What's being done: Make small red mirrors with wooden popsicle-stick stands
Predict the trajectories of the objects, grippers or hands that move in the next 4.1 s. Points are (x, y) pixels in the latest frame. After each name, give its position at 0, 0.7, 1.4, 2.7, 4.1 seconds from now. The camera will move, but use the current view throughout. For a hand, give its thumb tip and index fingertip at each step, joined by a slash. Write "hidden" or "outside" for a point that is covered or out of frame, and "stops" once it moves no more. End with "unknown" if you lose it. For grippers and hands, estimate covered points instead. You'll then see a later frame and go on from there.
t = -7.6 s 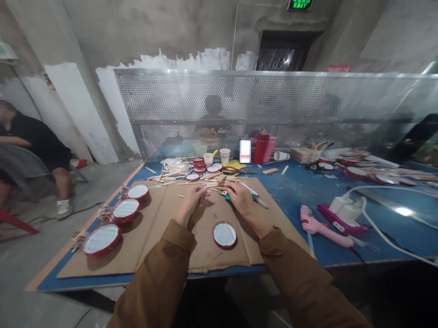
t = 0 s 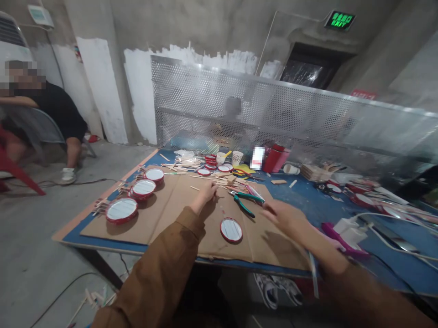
small round red mirror: (231, 231) (226, 201) (223, 202) stops

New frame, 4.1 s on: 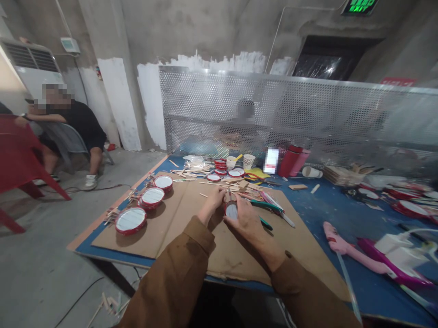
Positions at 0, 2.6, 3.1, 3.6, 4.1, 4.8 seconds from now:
small round red mirror: (231, 210) (160, 186) (159, 181) (163, 182) stops
wooden popsicle-stick stand: (229, 195) (150, 177) stops
right hand: (226, 214)/(233, 193) (161, 195)/(156, 172) (162, 192)/(154, 172) (216, 163)/(215, 160) (213, 201)/(213, 202) (249, 190)/(248, 192)

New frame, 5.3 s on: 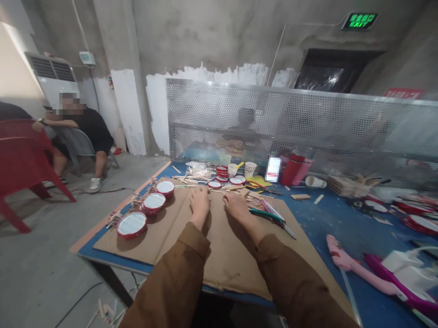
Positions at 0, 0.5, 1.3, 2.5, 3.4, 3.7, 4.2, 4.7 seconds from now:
small round red mirror: (214, 185) (218, 181) (238, 216) (235, 212) (239, 216) (235, 207) (228, 199) (229, 198)
left hand: (208, 198)/(210, 193) (212, 186)/(210, 187) (241, 210)/(242, 210) (239, 208)/(237, 207) (242, 208)/(234, 207) (232, 198)/(228, 199) (223, 193)/(221, 195) unknown
right hand: (225, 198)/(224, 200) (220, 187)/(219, 187) unknown

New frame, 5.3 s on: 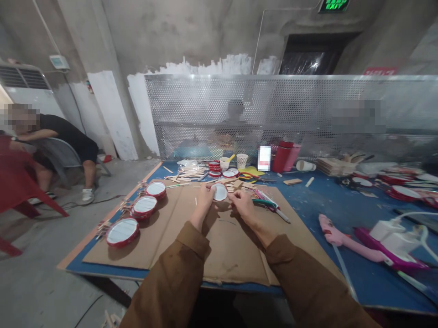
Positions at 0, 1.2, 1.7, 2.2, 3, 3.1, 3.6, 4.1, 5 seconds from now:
small round red mirror: (220, 193) (224, 201) (221, 198) (222, 199) (224, 202) (226, 204) (233, 206) (229, 207) (228, 209)
left hand: (217, 188)/(214, 188) (223, 193)/(224, 194) (220, 189)/(220, 190) (220, 191)/(220, 192) (222, 194)/(224, 193) (224, 195)/(226, 195) (233, 197)/(233, 193) (232, 200)/(230, 197) (231, 201)/(229, 198)
right hand: (227, 194)/(229, 198) (244, 192)/(242, 194) unknown

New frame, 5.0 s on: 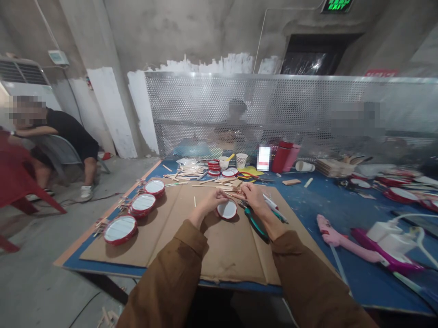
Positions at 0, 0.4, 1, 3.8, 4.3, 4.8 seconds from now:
small round red mirror: (227, 209) (228, 210) (227, 208) (228, 200) (225, 200) (221, 198)
left hand: (229, 201)/(228, 197) (230, 202)/(228, 196) (231, 200)/(229, 198) (221, 193)/(224, 191) (219, 192)/(223, 192) (215, 190)/(218, 189)
right hand: (240, 186)/(239, 192) (228, 193)/(233, 199) (246, 190)/(242, 189) (232, 198)/(236, 207) (234, 201)/(232, 206) (228, 203)/(227, 206)

